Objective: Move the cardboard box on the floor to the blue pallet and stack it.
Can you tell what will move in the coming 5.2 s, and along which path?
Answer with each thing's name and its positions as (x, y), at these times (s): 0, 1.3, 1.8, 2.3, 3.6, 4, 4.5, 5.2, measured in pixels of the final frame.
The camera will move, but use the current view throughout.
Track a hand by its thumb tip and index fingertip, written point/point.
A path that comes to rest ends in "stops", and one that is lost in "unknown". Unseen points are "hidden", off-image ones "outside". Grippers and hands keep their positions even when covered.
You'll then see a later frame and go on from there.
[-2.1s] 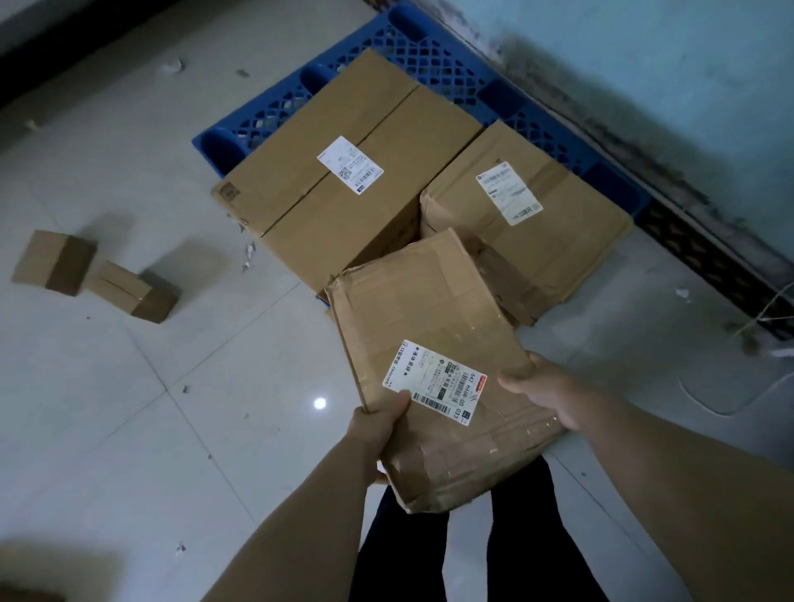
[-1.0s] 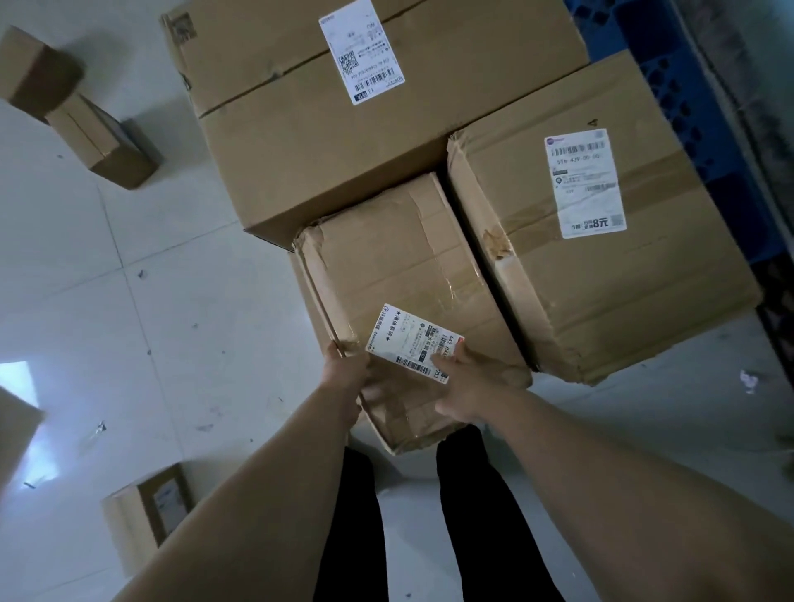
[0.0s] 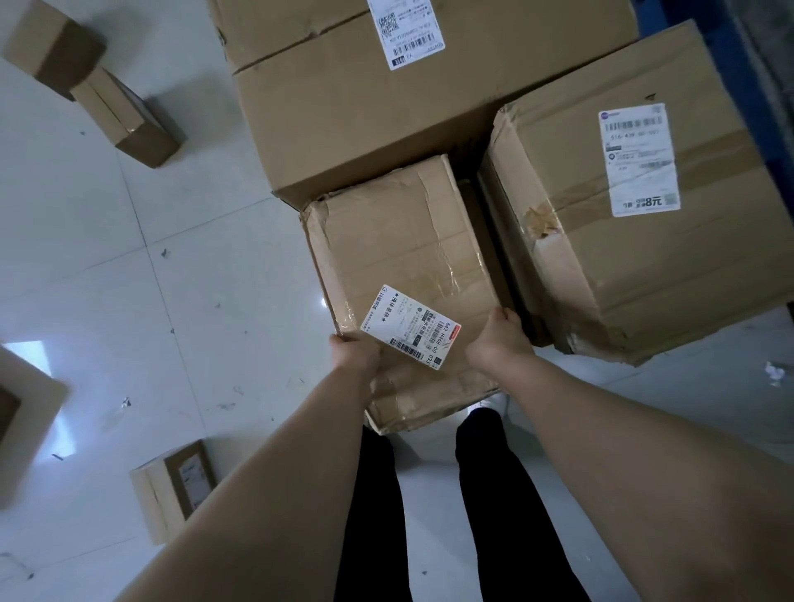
worn taped cardboard box with red-marked label: (399, 292) (404, 271) (404, 271) (404, 271) (404, 271) hidden hidden hidden
medium cardboard box with white label: (645, 192) (609, 212) (623, 208) (623, 208) hidden hidden hidden hidden
left hand: (366, 340)/(358, 338) (598, 256)/(555, 267) (579, 260)/(571, 265) (358, 394)/(370, 401) outside outside outside outside
right hand: (479, 347)/(504, 304) (677, 246)/(728, 214) (650, 233)/(635, 200) (460, 321)/(429, 329) outside outside outside outside

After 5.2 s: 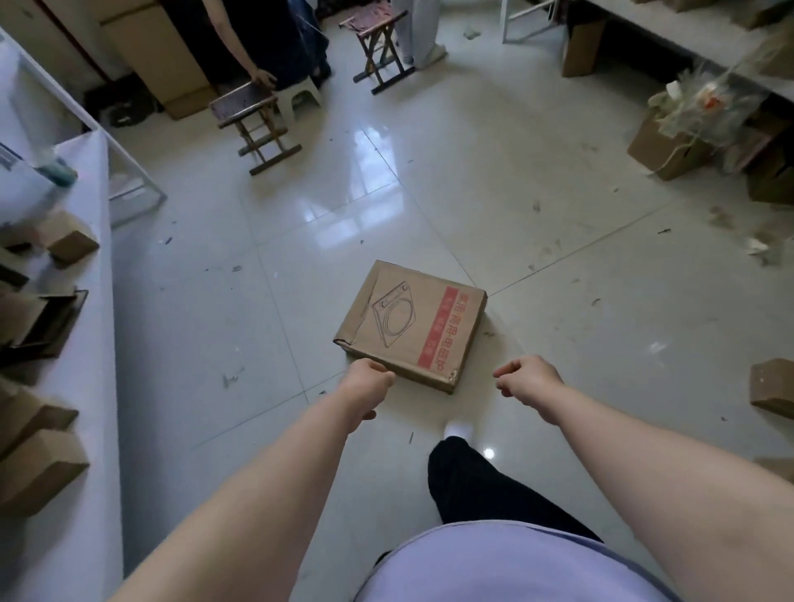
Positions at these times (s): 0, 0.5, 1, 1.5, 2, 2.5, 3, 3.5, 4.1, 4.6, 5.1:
induction cooker box with red print: (413, 323) (413, 323) (413, 323) (418, 328) (421, 334) (408, 342) (411, 313) (460, 299) (585, 423) outside outside
left hand: (391, 372)/(388, 372) (332, 283)/(332, 285) (316, 296)/(316, 294) (355, 325)/(353, 326) (362, 327)/(346, 326) (351, 296)/(339, 295) (344, 244)/(335, 242) (379, 193)/(375, 189) (544, 257)/(536, 247) outside outside
right hand: (504, 380)/(494, 376) (444, 301)/(433, 298) (415, 327)/(410, 320) (440, 354)/(458, 358) (439, 360)/(460, 370) (446, 335)/(459, 347) (455, 298)/(467, 317) (477, 309)/(489, 335) (615, 570)/outside outside unknown

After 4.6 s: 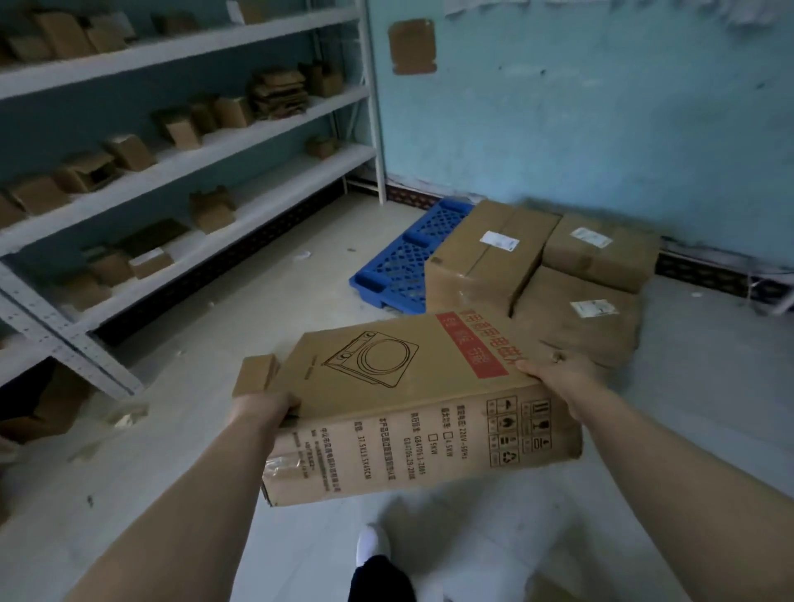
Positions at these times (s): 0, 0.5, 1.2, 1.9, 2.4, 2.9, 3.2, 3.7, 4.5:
induction cooker box with red print: (419, 395) (460, 287) (486, 226) (491, 228) (489, 231) (487, 251) (486, 266) (484, 262) (489, 257)
left hand: (298, 404)/(289, 406) (372, 249)/(364, 249) (424, 195)/(413, 196) (481, 224)/(478, 230) (479, 205)/(474, 209) (442, 201)/(442, 203) (438, 209)/(438, 210) (442, 212)/(430, 215) (453, 215)/(445, 216)
right hand: (512, 363)/(532, 369) (538, 265)/(562, 274) (551, 190)/(569, 200) (543, 198)/(545, 198) (534, 226)/(533, 230) (497, 243)/(497, 238) (491, 249)/(506, 263) (506, 234)/(523, 242) (531, 222)/(539, 228)

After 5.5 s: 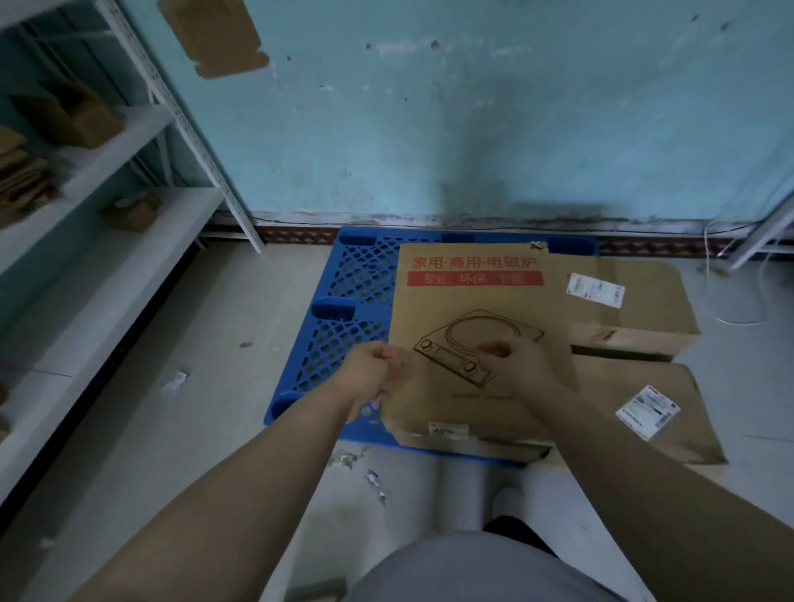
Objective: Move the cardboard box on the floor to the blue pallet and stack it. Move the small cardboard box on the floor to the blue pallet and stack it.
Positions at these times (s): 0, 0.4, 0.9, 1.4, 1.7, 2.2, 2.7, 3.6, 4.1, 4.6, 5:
left hand: (395, 362)/(402, 359) (388, 449)/(395, 443) outside outside outside outside outside outside outside outside outside
right hand: (482, 353)/(477, 348) (506, 471)/(499, 461) outside unknown

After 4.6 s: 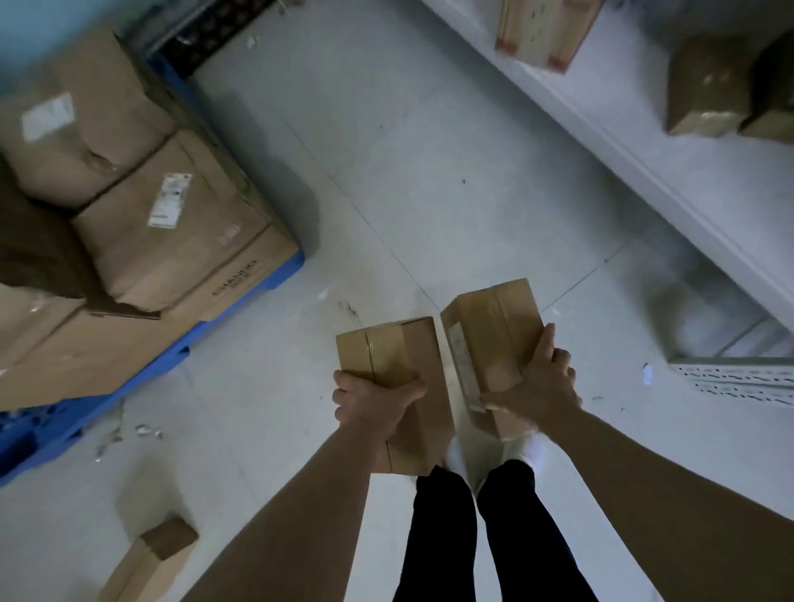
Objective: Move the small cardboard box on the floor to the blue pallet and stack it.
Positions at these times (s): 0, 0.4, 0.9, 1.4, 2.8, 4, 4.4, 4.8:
small oblong cardboard box: (395, 395) (283, 375) (70, 327) (38, 198) (21, 186) outside hidden hidden
small cardboard box with side label: (496, 357) (387, 317) (139, 218) (75, 24) (43, 131) outside hidden hidden
left hand: (427, 380)/(350, 372) (287, 355)/(210, 362) outside outside (35, 192)/(9, 226) outside outside outside
right hand: (474, 399)/(551, 322) (363, 377)/(453, 235) (132, 295)/(202, 91) (93, 83)/outside (71, 137)/(93, 132) outside outside outside

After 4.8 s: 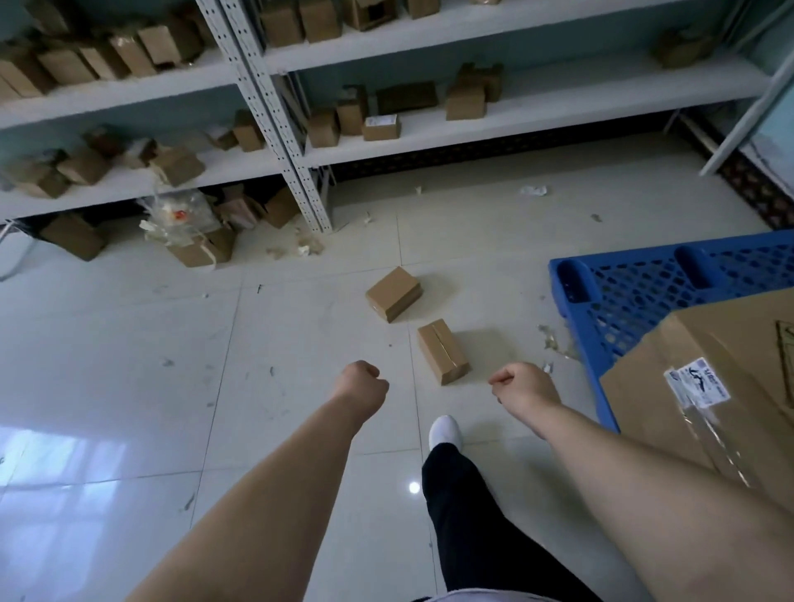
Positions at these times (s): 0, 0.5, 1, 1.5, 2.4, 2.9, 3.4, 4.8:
small plain cardboard box: (395, 293) (395, 293) (395, 293) (395, 293) (394, 292) (385, 249) (403, 189) outside
small taped cardboard box: (443, 351) (443, 351) (443, 351) (443, 351) (429, 330) (421, 287) (427, 242) outside
left hand: (381, 381)/(373, 368) (356, 266)/(351, 263) (356, 247)/(357, 244) (376, 280)/(376, 275) (397, 307)/(381, 281) (389, 260)/(373, 235) (390, 200)/(388, 167) outside
right hand: (497, 382)/(485, 381) (442, 275)/(441, 286) (423, 272)/(420, 274) (426, 309)/(435, 310) (415, 314)/(449, 303) (415, 257)/(461, 262) (421, 199)/(480, 210) outside

